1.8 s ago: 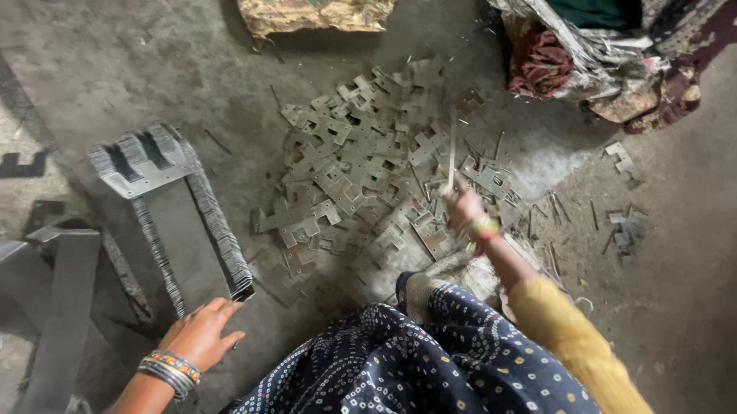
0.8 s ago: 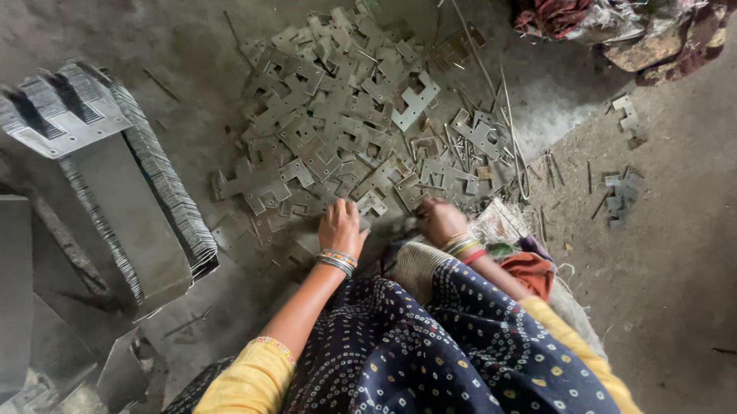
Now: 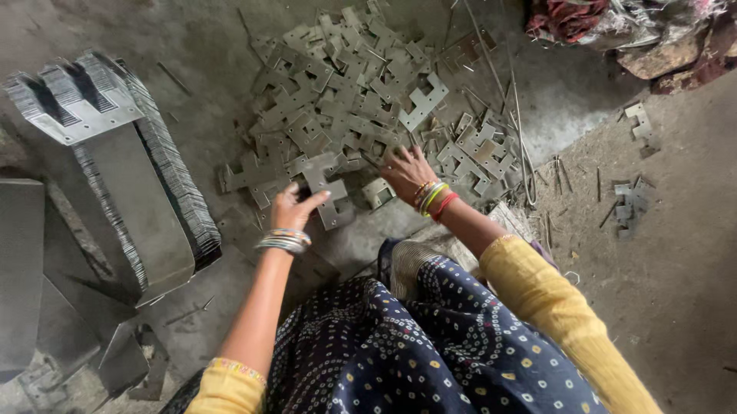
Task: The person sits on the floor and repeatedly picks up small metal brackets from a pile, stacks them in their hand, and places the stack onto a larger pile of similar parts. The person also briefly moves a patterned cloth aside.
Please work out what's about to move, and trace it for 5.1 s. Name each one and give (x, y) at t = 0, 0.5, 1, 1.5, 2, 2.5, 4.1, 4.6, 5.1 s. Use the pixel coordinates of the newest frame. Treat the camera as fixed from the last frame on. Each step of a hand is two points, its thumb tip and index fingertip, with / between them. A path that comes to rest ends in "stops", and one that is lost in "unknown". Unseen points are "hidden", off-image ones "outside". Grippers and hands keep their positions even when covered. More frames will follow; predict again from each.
thick stack of notched metal brackets: (321, 187) (341, 182) (339, 210) (339, 193) (348, 193) (337, 192) (306, 199) (272, 221) (284, 217)
left hand: (326, 195)/(314, 188) (336, 189)/(335, 189) (333, 195)/(353, 195) (332, 193)/(338, 185) (327, 172)/(360, 177) (309, 178)/(345, 174) (288, 195)/(309, 187) (251, 219)/(264, 208) (263, 214)/(273, 209)
right hand: (386, 175)/(376, 166) (393, 177)/(388, 158) (383, 190)/(381, 172) (493, 158)/(493, 139) (437, 146)/(437, 132) (435, 161)/(451, 145) (405, 149)/(402, 129) (348, 148)/(333, 125) (335, 169)/(323, 148)

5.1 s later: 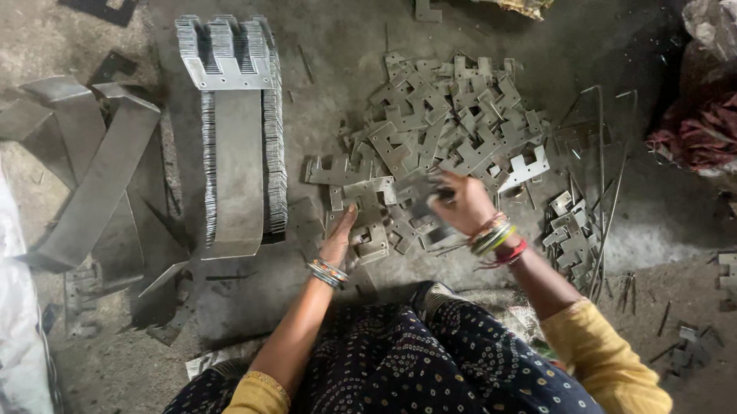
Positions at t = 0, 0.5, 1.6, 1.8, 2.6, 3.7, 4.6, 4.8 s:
thick stack of notched metal brackets: (365, 221) (335, 227) (307, 241) (314, 235) (327, 221) (311, 260) (312, 253) (320, 247)
left hand: (350, 211)/(353, 208) (319, 219)/(335, 215) (265, 232)/(306, 220) (267, 229)/(302, 219) (274, 214)/(318, 200) (288, 245)/(318, 242) (285, 241)/(319, 233) (290, 234)/(325, 227)
right hand: (436, 197)/(432, 174) (410, 159)/(417, 135) (333, 188)/(332, 168) (328, 215)/(331, 190) (477, 222)/(470, 208) (356, 178)/(320, 167) (356, 157)/(336, 151) (366, 181)/(364, 148)

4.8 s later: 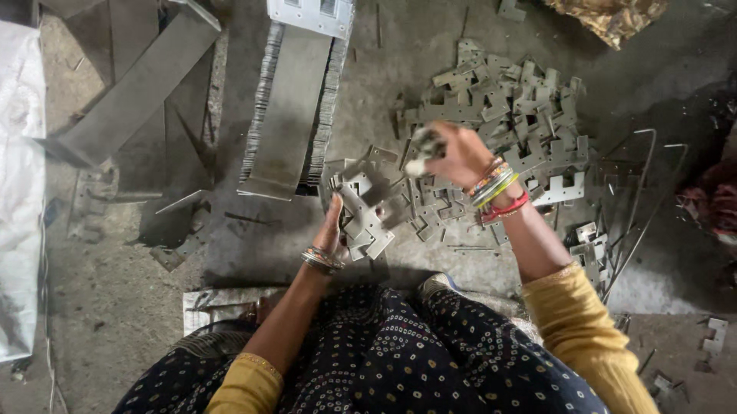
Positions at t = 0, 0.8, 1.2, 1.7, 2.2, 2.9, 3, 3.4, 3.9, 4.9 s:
thick stack of notched metal brackets: (362, 215) (376, 213) (374, 210) (381, 207) (385, 209) (372, 200) (374, 199) (375, 186) (379, 186) (383, 194)
left hand: (338, 194)/(369, 198) (351, 177)/(364, 178) (365, 190)/(364, 193) (380, 191)/(388, 187) (381, 197)/(379, 191) (365, 179)/(357, 181) (368, 178)/(367, 180) (370, 168)/(378, 168) (354, 156)/(379, 163) (374, 168)/(392, 174)
right hand: (430, 162)/(437, 129) (455, 149)/(451, 117) (460, 116)/(448, 87) (468, 131)/(457, 111) (459, 162)/(450, 134) (487, 103)/(498, 77) (482, 107)/(491, 83) (466, 119)/(483, 96) (451, 152)/(430, 122) (482, 141)/(506, 122)

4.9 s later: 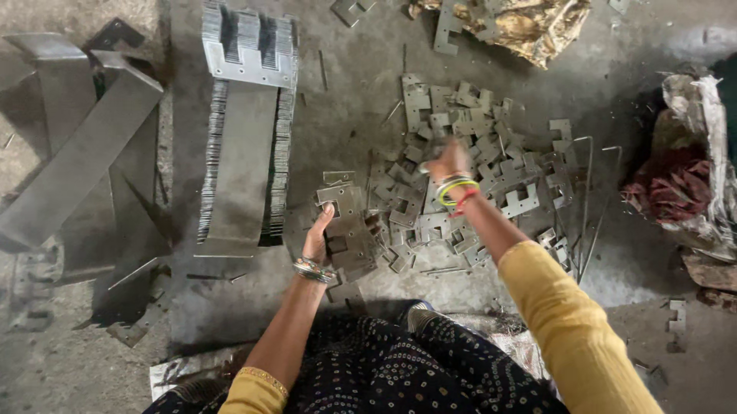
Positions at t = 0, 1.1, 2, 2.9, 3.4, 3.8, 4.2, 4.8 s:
thick stack of notched metal brackets: (343, 230) (347, 232) (342, 227) (363, 232) (375, 239) (375, 244) (377, 239) (384, 241)
left hand: (330, 206)/(349, 209) (340, 217)/(355, 219) (326, 207)/(344, 208) (336, 209)/(366, 211) (356, 216)/(387, 222) (350, 218)/(369, 217) (361, 218)/(379, 220) (357, 210)/(379, 214)
right hand: (427, 165)/(445, 145) (435, 134)/(431, 114) (413, 191)/(424, 161) (479, 192)/(461, 170) (486, 193)/(478, 177) (470, 210)/(492, 190) (482, 214)/(474, 193) (469, 230)/(472, 210)

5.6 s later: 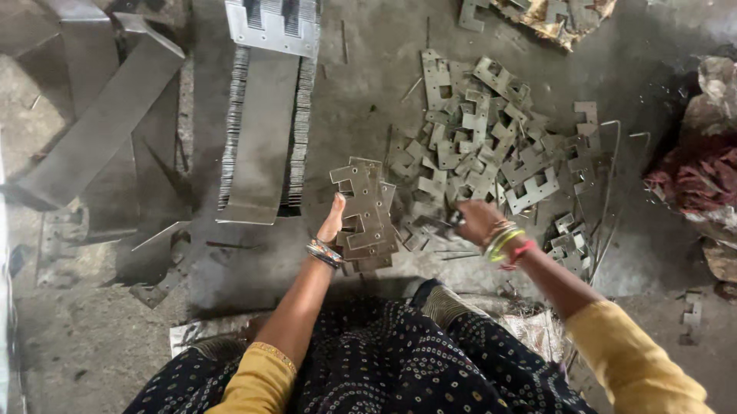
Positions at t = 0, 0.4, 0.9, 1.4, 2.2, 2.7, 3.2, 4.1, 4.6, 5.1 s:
thick stack of notched metal brackets: (365, 212) (375, 204) (331, 112) (299, 139) (251, 150) (288, 47) stops
left hand: (339, 194)/(361, 196) (353, 196)/(374, 195) (331, 147)/(319, 120) (275, 180)/(273, 143) (168, 119)/(206, 120) (230, 143)/(194, 129) (353, 141)/(342, 132) (369, 212)/(376, 205) (372, 211)/(381, 208) (367, 226)/(365, 225)
right hand: (458, 225)/(450, 214) (445, 210)/(422, 199) (381, 159)/(388, 99) (276, 175)/(288, 100) (254, 182)/(246, 112) (278, 96)/(249, 51) (385, 202)/(380, 173) (407, 257)/(423, 226) (423, 267)/(439, 238) (506, 255)/(501, 245)

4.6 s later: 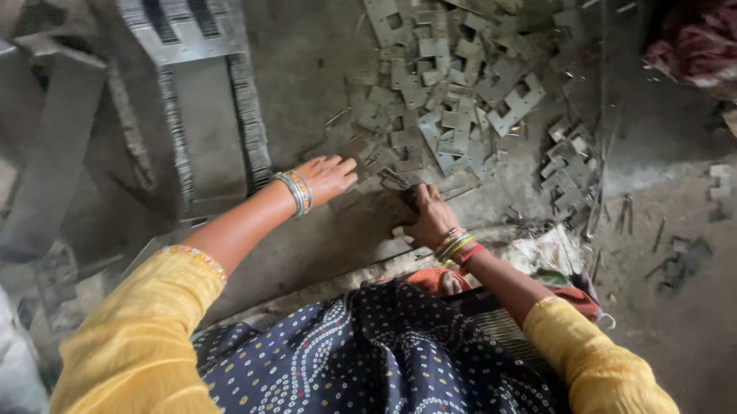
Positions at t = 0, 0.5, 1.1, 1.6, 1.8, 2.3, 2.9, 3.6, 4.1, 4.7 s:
thin stack of notched metal brackets: hidden (335, 190) (326, 181) (338, 158) (339, 178) (327, 151) (319, 165) (341, 168) (349, 163) (378, 152)
left hand: (336, 186)/(344, 180) (332, 204)/(330, 203) (350, 199)/(303, 163) (339, 152)/(333, 150) (339, 153)/(341, 150) (339, 150)/(335, 145) (320, 148)/(320, 149) (310, 134)/(328, 135) (312, 124)/(349, 132) (347, 116)/(381, 120)
right hand: (404, 229)/(413, 196) (487, 197)/(480, 187) (444, 187)/(439, 181) (414, 153)/(393, 144) (401, 150)/(406, 120) (413, 152)/(419, 146) (350, 167)/(356, 144) (400, 190)/(405, 163) (412, 151)/(417, 122) (461, 124)/(468, 109)

